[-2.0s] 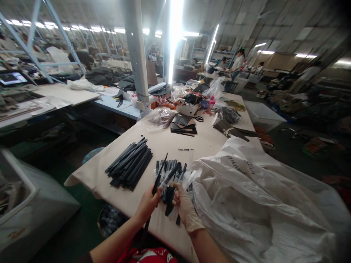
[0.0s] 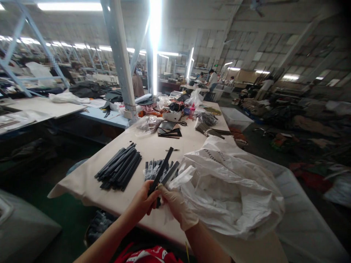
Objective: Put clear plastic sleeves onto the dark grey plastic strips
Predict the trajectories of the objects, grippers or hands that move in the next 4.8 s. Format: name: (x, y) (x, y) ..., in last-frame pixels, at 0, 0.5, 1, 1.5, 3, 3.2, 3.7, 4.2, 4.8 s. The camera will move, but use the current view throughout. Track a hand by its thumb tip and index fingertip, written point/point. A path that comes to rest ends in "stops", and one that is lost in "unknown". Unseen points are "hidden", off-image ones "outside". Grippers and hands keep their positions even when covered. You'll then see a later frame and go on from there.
dark grey plastic strip: (167, 178) (164, 185) (166, 176) hidden hidden hidden hidden hidden hidden
dark grey plastic strip: (157, 178) (154, 179) (160, 172) (166, 169) (171, 188) (169, 190) (173, 180) (171, 181) (163, 178)
clear plastic sleeve: (171, 173) (165, 184) (165, 177) hidden hidden hidden hidden hidden hidden
clear plastic sleeve: hidden hidden hidden (171, 178) (187, 173) (185, 169) (184, 170) (169, 183) (165, 171)
left hand: (157, 192)/(155, 189) (157, 191)/(152, 197) (161, 177)/(160, 182) (168, 174)/(166, 178) (165, 199)/(164, 208) (164, 203)/(163, 212) (160, 189)/(160, 186) (165, 188)/(162, 196) (166, 173)/(166, 176)
right hand: (162, 183)/(163, 191) (170, 175)/(162, 179) (170, 172)/(164, 178) (176, 165)/(173, 165) (193, 168)/(190, 175) (191, 167)/(188, 174) (167, 184)/(165, 189) (177, 176)/(170, 180) (178, 166)/(177, 166)

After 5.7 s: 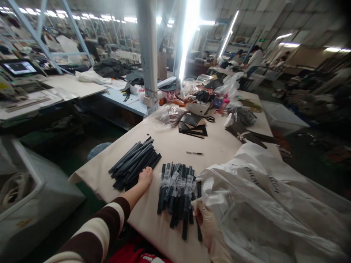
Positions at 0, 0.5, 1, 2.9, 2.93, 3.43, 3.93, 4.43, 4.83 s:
dark grey plastic strip: hidden (149, 190) (173, 241) (192, 212) (194, 212) (189, 185) hidden hidden hidden
dark grey plastic strip: hidden (151, 183) (154, 223) (182, 212) (183, 214) (180, 190) (237, 223) (223, 226) (207, 228)
clear plastic sleeve: (197, 202) (211, 211) hidden (188, 218) (189, 218) (189, 185) hidden hidden hidden
clear plastic sleeve: hidden hidden hidden hidden hidden hidden (243, 225) outside outside
left hand: (149, 173)/(151, 171) (149, 190)/(151, 188) (156, 241)/(156, 241) (185, 227)/(180, 233) (185, 222)/(181, 227) (190, 190)/(184, 195) (248, 250)/(239, 236) (243, 250)/(225, 238) (223, 240)/(214, 239)
right hand: (198, 202)/(197, 207) (216, 210)/(212, 213) unknown

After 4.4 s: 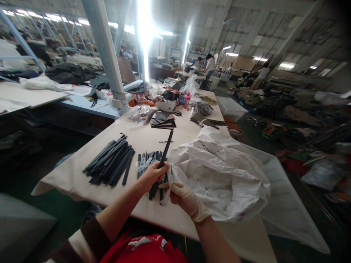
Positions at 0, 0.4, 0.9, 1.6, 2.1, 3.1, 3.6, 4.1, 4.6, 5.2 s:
dark grey plastic strip: (162, 161) (154, 165) (154, 169) (154, 190) (156, 185) (139, 166) hidden hidden hidden hidden
bunch of dark grey strips: hidden hidden hidden hidden hidden hidden (124, 158) (127, 159) (156, 171) (203, 189)
clear plastic sleeve: (169, 186) (159, 183) (167, 173) (174, 165) (167, 173) (141, 161) hidden hidden hidden hidden
clear plastic sleeve: hidden hidden hidden hidden hidden hidden hidden hidden (197, 175) (209, 194)
left hand: (170, 166)/(166, 169) (161, 165)/(160, 172) (162, 176)/(158, 180) (152, 200)/(152, 212) (154, 191)/(154, 200) (139, 165)/(140, 170) (123, 161)/(124, 160) (131, 163)/(128, 163) (164, 177)/(158, 179) (214, 197)/(211, 192)
right hand: (171, 184)/(165, 190) (158, 186)/(155, 187) (163, 176)/(164, 183) (175, 166)/(175, 171) (157, 181)/(158, 188) (155, 158)/(153, 163) (161, 163)/(163, 160) (210, 180)/(209, 181) (195, 174)/(194, 180) (207, 196)/(210, 202)

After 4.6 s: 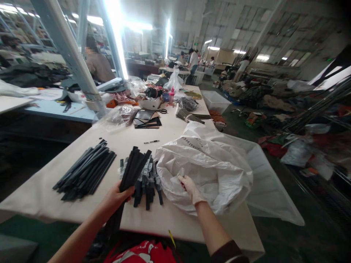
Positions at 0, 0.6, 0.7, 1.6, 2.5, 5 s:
bunch of dark grey strips: (128, 181) (179, 195) (181, 196) (178, 217) (154, 223) (141, 220)
dark grey plastic strip: hidden hidden hidden hidden (171, 215) (163, 213)
clear plastic sleeve: (181, 175) (188, 198) (189, 203) (179, 234) (193, 191) (163, 213)
left hand: (137, 187)/(132, 189) (190, 203)/(189, 196) (193, 210)/(190, 202) (175, 230)/(174, 224) (158, 239)/(153, 237) (155, 233)/(146, 237)
right hand: (178, 175)/(178, 181) (186, 201)/(190, 206) (188, 207)/(188, 211) (181, 234)/(178, 234) (196, 184)/(191, 194) unknown

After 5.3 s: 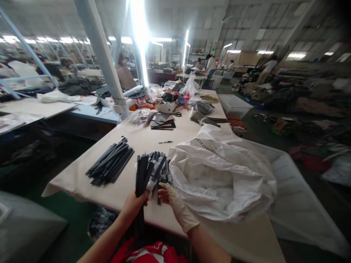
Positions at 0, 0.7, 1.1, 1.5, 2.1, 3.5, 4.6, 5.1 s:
bunch of dark grey strips: (141, 187) (144, 170) (162, 186) (173, 187) (175, 188) (156, 203) (136, 174) (137, 173)
dark grey plastic strip: hidden hidden hidden hidden hidden (178, 203) (144, 166) (145, 165)
clear plastic sleeve: hidden hidden (167, 195) (189, 210) (181, 208) (198, 189) (145, 165) (146, 163)
left hand: (151, 191)/(147, 197) (152, 172)/(148, 177) (175, 182)/(173, 186) (185, 195)/(180, 191) (184, 193)/(179, 194) (166, 214)/(161, 212) (144, 170)/(142, 174) (145, 168)/(144, 171)

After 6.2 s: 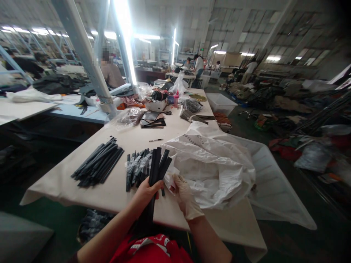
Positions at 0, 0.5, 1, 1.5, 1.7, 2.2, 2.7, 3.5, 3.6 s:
bunch of dark grey strips: (154, 180) (158, 182) (154, 195) (143, 192) (136, 195) (126, 187) (115, 174) stops
dark grey plastic strip: hidden hidden (161, 193) (163, 182) (158, 190) (144, 184) (120, 165) (120, 165) hidden
clear plastic sleeve: (171, 176) (178, 176) (176, 174) (173, 172) (163, 186) (141, 187) (120, 163) (120, 163) hidden
left hand: (163, 182)/(159, 186) (163, 187)/(161, 188) (159, 203)/(157, 202) (151, 198)/(146, 201) (149, 200)/(142, 203) (131, 191)/(131, 195) (121, 167)/(121, 170) unknown
right hand: (174, 175)/(172, 176) (183, 172)/(182, 179) (175, 174)/(175, 183) (163, 186)/(166, 193) (173, 176)/(166, 177) (149, 173)/(140, 177) (177, 160)/(176, 163) (183, 168)/(181, 169) (181, 168)/(178, 166)

